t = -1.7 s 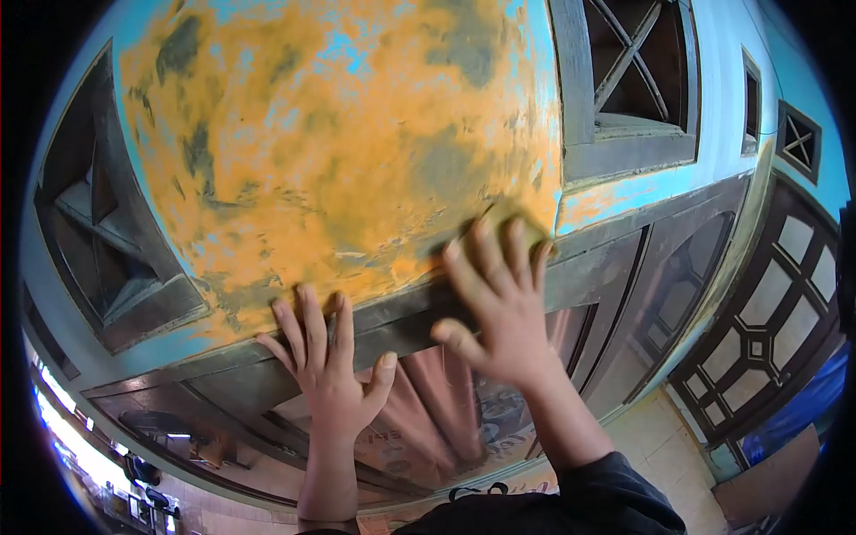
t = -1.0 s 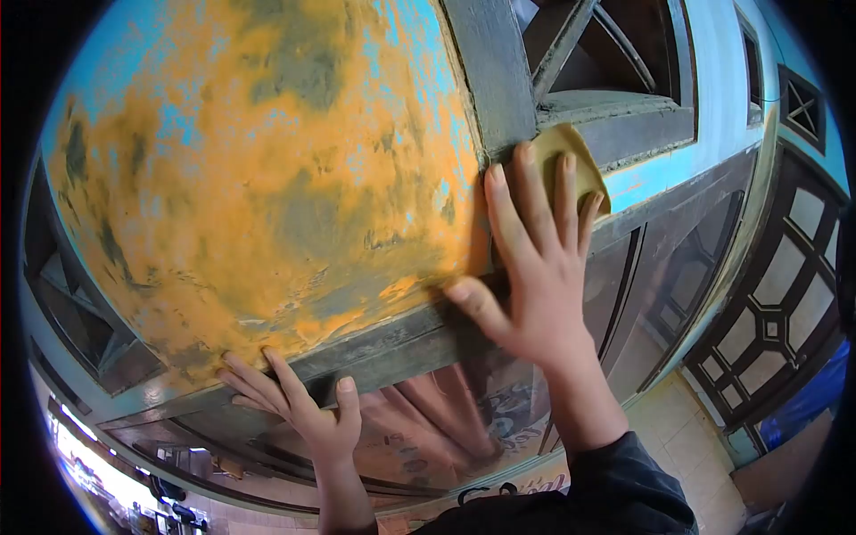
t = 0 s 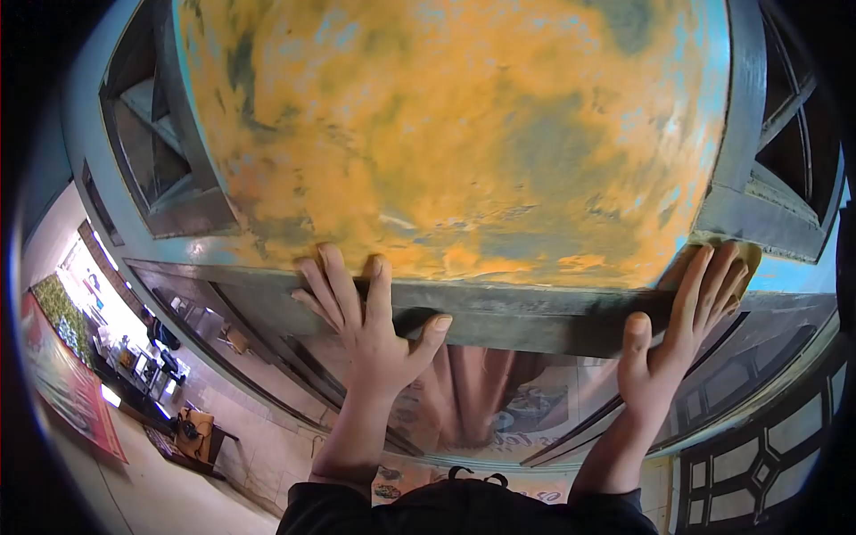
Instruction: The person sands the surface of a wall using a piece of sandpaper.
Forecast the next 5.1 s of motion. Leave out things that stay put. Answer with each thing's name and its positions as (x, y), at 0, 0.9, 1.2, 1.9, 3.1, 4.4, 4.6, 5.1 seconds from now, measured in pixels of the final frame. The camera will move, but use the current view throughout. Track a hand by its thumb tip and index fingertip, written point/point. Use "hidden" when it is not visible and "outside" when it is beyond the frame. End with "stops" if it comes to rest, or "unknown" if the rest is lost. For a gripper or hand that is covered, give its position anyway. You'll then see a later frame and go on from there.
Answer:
yellow-green sandpaper sheet: (720, 272) (520, 280) (525, 244) (493, 256) (309, 139) (627, 37) (471, 13) (450, 48)
left hand: (445, 315)/(369, 252) (294, 296)/(236, 251) (285, 303)/(240, 254) (283, 314)/(250, 262) (274, 302)/(251, 249) (302, 97)/(276, 6) (299, 96)/(277, 8) (288, 102)/(261, 8)
right hand: (627, 315)/(704, 244) (418, 336)/(442, 270) (408, 318)/(444, 241) (390, 328)/(408, 253) (280, 261)/(293, 163) (529, 175)/(521, 42) (407, 177)/(363, 66) (377, 202)/(354, 76)

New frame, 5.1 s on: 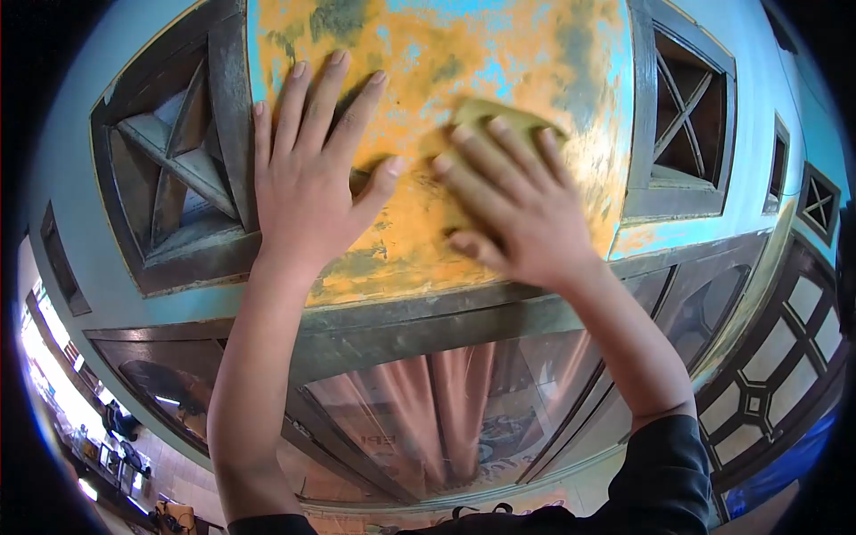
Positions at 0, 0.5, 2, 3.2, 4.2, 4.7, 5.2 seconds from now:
yellow-green sandpaper sheet: (508, 138) (566, 32) outside hidden hidden hidden hidden
left hand: (388, 155)/(383, 78) (364, 10)/outside (494, 61)/outside outside outside outside outside
right hand: (456, 226)/(449, 146) (501, 97)/(511, 21) (486, 30)/outside outside outside outside (586, 2)/outside

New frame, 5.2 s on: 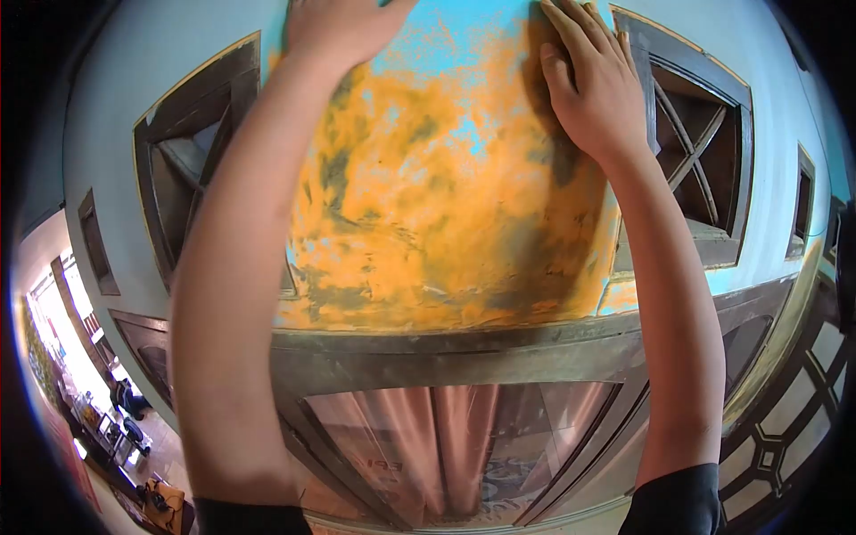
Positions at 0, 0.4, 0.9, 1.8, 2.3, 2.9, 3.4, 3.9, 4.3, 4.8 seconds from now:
yellow-green sandpaper sheet: hidden hidden hidden (303, 303) (220, 311) (209, 309) (247, 322) (227, 309) (273, 325) (241, 295)
left hand: outside outside (454, 119)/(447, 39) (363, 352)/(327, 304) (268, 343)/(231, 304) (255, 347)/(219, 306) (290, 365)/(260, 318) (280, 351)/(251, 306) (311, 367)/(275, 315) (297, 338)/(258, 291)
right hand: (561, 45)/outside (606, 35)/outside (598, 43)/(602, 2) (511, 337)/(536, 291) (487, 337)/(526, 291) (473, 337)/(515, 300) (395, 348)/(415, 304) (384, 352)/(393, 318) (394, 354)/(399, 323) (396, 363)/(399, 334)

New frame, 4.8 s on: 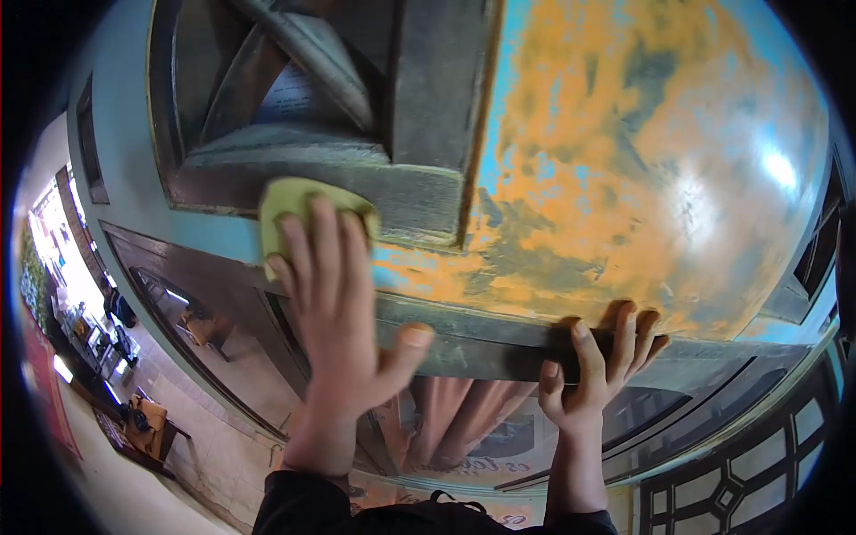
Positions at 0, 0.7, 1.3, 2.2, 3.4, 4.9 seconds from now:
yellow-green sandpaper sheet: (316, 225) (450, 197) (475, 157) (712, 193) hidden hidden
left hand: (431, 323)/(350, 219) (554, 319)/(501, 200) (583, 299)/(536, 166) (536, 323)/(560, 245) (602, 170)/(641, 52) (666, 29)/outside
right hand: (548, 360)/(566, 323) (640, 375)/(657, 334) (633, 373)/(646, 341) (676, 267)/(697, 174) (772, 164)/(792, 92) (762, 178)/(779, 98)

